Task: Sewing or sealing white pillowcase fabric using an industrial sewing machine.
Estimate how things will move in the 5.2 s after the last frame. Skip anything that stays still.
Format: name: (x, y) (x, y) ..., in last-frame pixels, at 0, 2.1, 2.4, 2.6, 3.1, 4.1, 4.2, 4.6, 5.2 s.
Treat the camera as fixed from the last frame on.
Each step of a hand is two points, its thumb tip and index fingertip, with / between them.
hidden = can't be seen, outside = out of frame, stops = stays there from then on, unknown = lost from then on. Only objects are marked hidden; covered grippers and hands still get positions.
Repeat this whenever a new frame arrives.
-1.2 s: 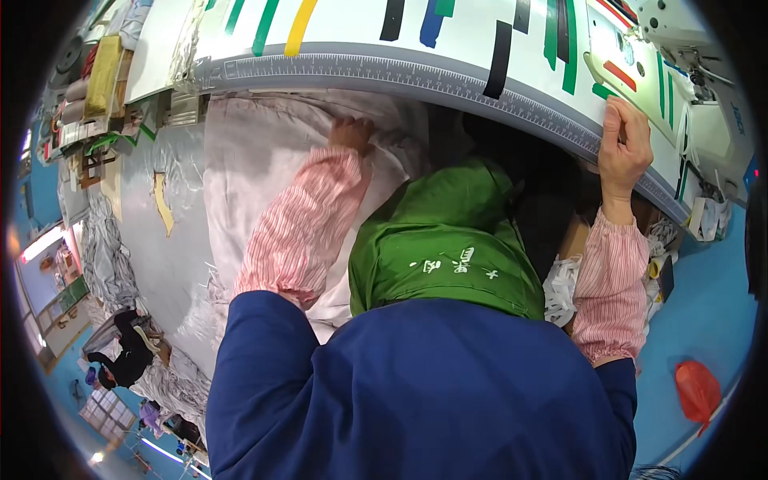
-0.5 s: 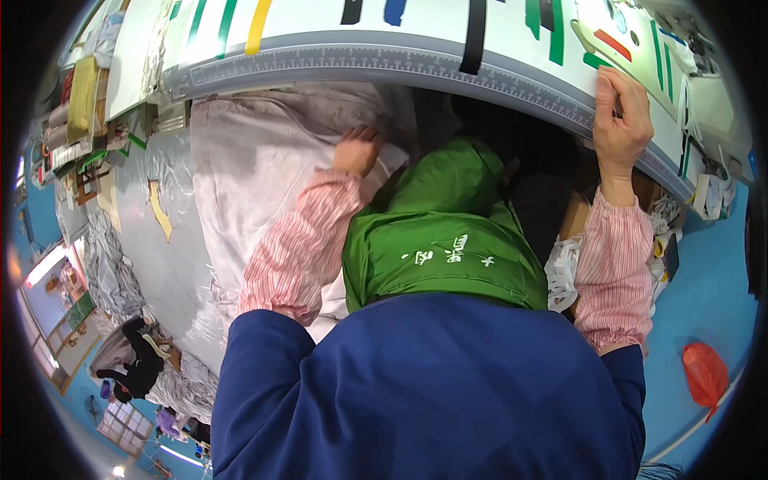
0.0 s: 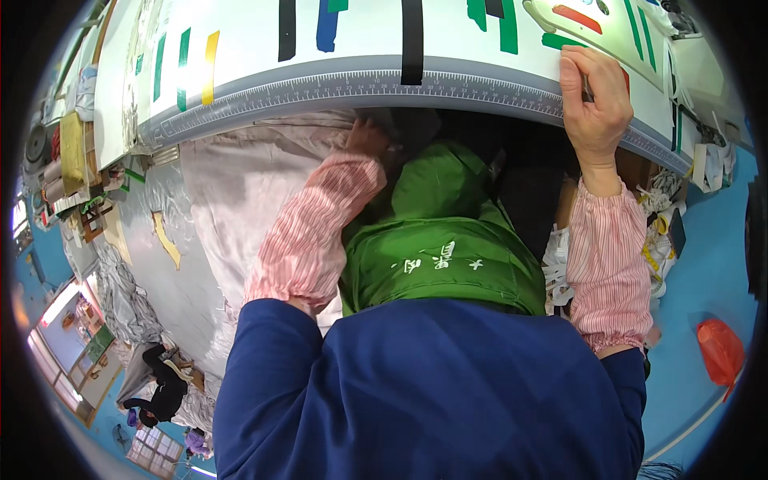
pale pinkish-white fabric piece: (324, 144) outside (485, 180) (512, 220) (505, 274) (514, 292) (514, 295) (523, 294) (532, 269)
right hand: (565, 60)/(568, 55) (373, 413)/(349, 400) (561, 188)/(552, 166) (559, 208)/(579, 183) (541, 234)/(564, 240) (545, 267)/(567, 275) (556, 270)/(574, 273) (566, 263)/(583, 261) (686, 289)/(693, 272)

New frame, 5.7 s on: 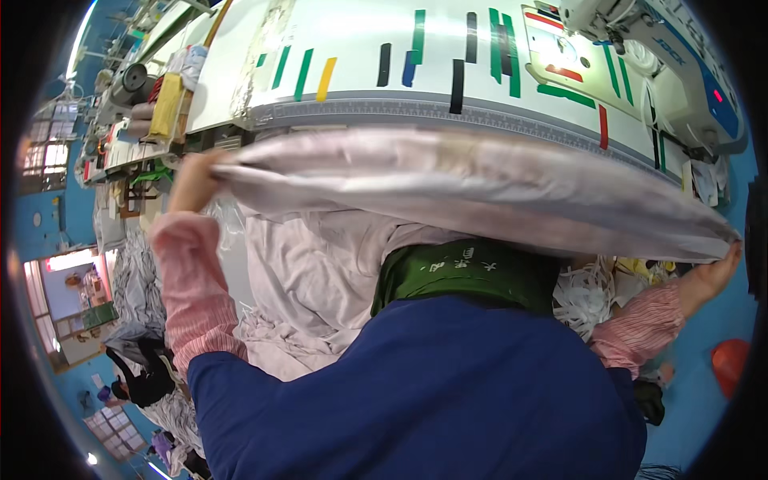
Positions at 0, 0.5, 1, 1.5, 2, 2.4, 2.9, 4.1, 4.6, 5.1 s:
pale pinkish-white fabric piece: (456, 192) (450, 195) (437, 188) (438, 188) (437, 190) (440, 189) (431, 193) (422, 197) (416, 192) (461, 197)
left hand: (224, 174)/(230, 158) (342, 239)/(342, 225) (337, 237)/(334, 223) (326, 215)/(327, 210) (332, 227)/(330, 219) (319, 225)/(318, 226) (298, 226)/(297, 227) (262, 206)/(269, 204) (269, 192)/(273, 186) (220, 158)/(227, 148)
right hand: (735, 241)/(733, 229) (717, 229)/(716, 221) (720, 232)/(719, 227) (720, 230)/(718, 224) (718, 229)/(715, 224) (717, 234)/(715, 229) (718, 231)/(716, 225) (675, 250)/(674, 250) (670, 257)/(667, 255) (631, 274)/(641, 260)

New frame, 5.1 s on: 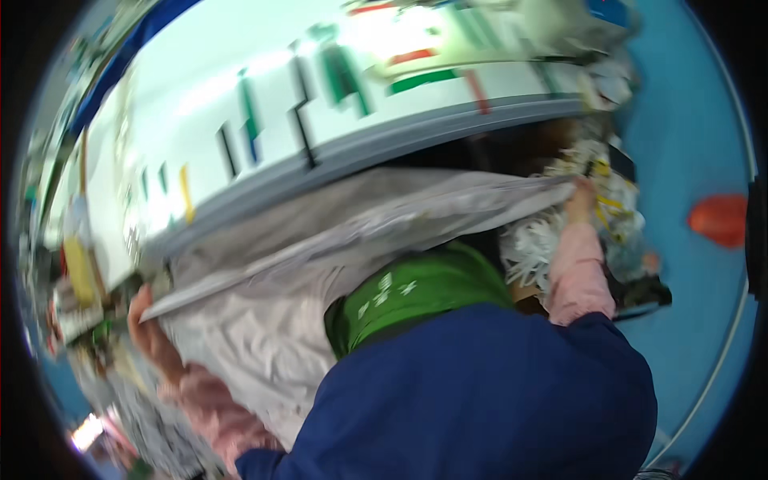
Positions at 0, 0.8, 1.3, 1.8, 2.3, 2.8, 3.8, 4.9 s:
pale pinkish-white fabric piece: (366, 228) (358, 216) (329, 231) (327, 250) (335, 273) (342, 278) (266, 284) (375, 241)
thin pointed tool with dark handle: hidden (530, 45) (536, 62) (523, 89) (320, 164) (308, 175) (279, 171) (497, 224)
left hand: (144, 311)/(145, 297) (83, 272)/(87, 277) (84, 226)/(82, 225) (153, 212)/(147, 209) (283, 202)/(274, 194) (301, 219)/(293, 202) (81, 170)/(85, 152) (64, 285)/(64, 277)
right hand: (570, 193)/(574, 176) (553, 48)/(552, 45) (547, 52)/(544, 52) (540, 68)/(518, 70) (313, 200)/(309, 176) (308, 199)/(310, 185) (282, 260)/(267, 221) (494, 233)/(495, 228)

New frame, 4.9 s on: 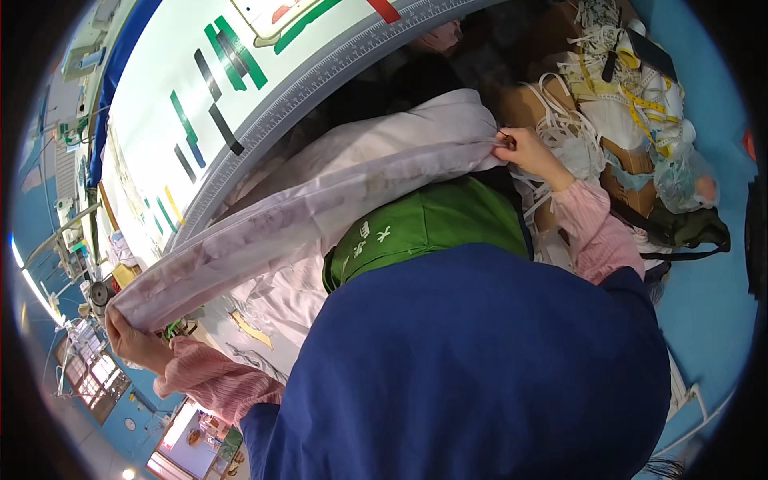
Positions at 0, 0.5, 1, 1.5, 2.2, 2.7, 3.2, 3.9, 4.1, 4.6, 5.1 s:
pale pinkish-white fabric piece: (324, 198) (319, 197) (322, 194) (322, 193) (329, 192) (324, 201) (264, 237) (276, 222) (271, 212) (277, 206) (335, 167)
thin pointed tool with dark handle: (502, 142) (430, 147) (431, 149) (450, 143) (486, 149) (495, 150) (535, 122) (603, 76) (580, 55) (561, 37) (496, 35)
left hand: (109, 311)/(109, 304) (113, 349)/(110, 344) (110, 349)/(110, 342) (110, 347)/(112, 339) (143, 314)/(145, 309) (162, 309)/(162, 304) (157, 330)/(159, 319) (193, 254)/(192, 248) (194, 241)/(194, 236) (199, 237)/(200, 239) (196, 249)/(198, 248)
right hand: (499, 153)/(500, 146) (430, 166)/(416, 145) (428, 170)/(412, 150) (449, 165)/(446, 157) (466, 159)/(468, 153) (482, 154)/(488, 147) (564, 119)/(560, 113) (570, 69)/(562, 69) (556, 52)/(548, 53) (533, 38)/(527, 39) (485, 40)/(482, 37)

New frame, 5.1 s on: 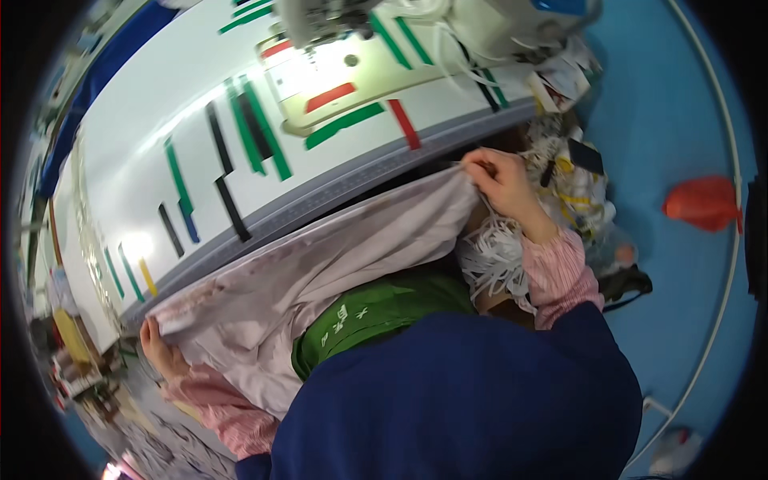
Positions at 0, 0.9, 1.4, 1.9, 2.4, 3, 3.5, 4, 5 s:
pale pinkish-white fabric piece: (324, 264) (330, 251) (321, 252) (317, 252) (317, 252) (314, 251) (277, 293) (317, 261) (406, 248)
thin pointed tool with dark handle: (480, 166) (465, 139) (462, 150) (462, 153) (453, 152) (450, 158) (472, 149) (451, 159) (432, 178)
left hand: (148, 318)/(149, 316) (144, 319)/(144, 318) (145, 318)/(146, 319) (145, 320)/(145, 319) (145, 319)/(145, 320) (145, 319)/(147, 319) (158, 308)/(156, 311) (147, 317)/(146, 318) (411, 184)/(411, 175)
right hand: (472, 169)/(469, 165) (457, 156)/(455, 156) (450, 170)/(449, 161) (436, 172)/(441, 168) (434, 159)/(441, 156) (435, 158)/(440, 154) (449, 148)/(455, 144) (436, 157)/(440, 153) (431, 182)/(434, 176)

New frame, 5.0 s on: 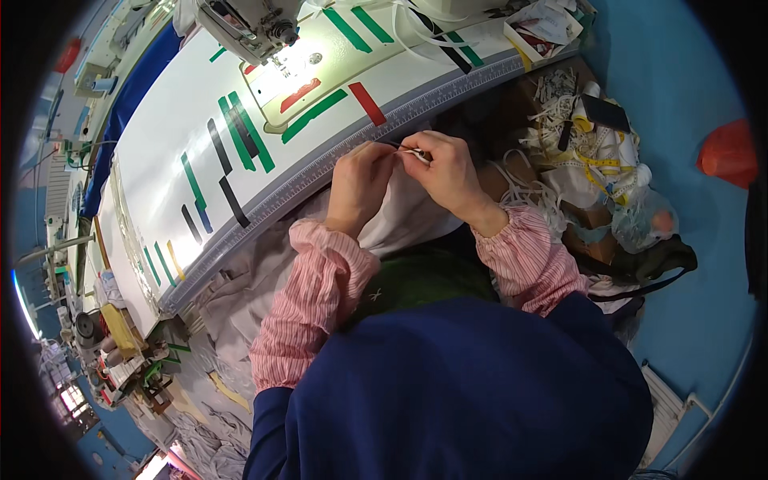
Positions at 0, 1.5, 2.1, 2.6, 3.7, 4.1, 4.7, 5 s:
pale pinkish-white fabric piece: (390, 222) (394, 219) (387, 201) (362, 213) (325, 159) (318, 153) stops
thin pointed tool with dark handle: (408, 150) (380, 172) (464, 48) (426, 23) stops
left hand: (390, 159)/(389, 151) (370, 175)/(366, 173) (337, 152)/(331, 155) (320, 159)/(314, 157) (275, 109)/(271, 108) (275, 114)/(272, 109) (277, 115)/(276, 106) (279, 119)/(281, 107)
right hand: (405, 154)/(407, 147) (384, 179)/(382, 171) (468, 31)/(465, 28) (351, 165)/(339, 146) (340, 92)/(325, 71) (314, 98)/(304, 88) (318, 100)/(309, 91) (314, 102)/(308, 95)

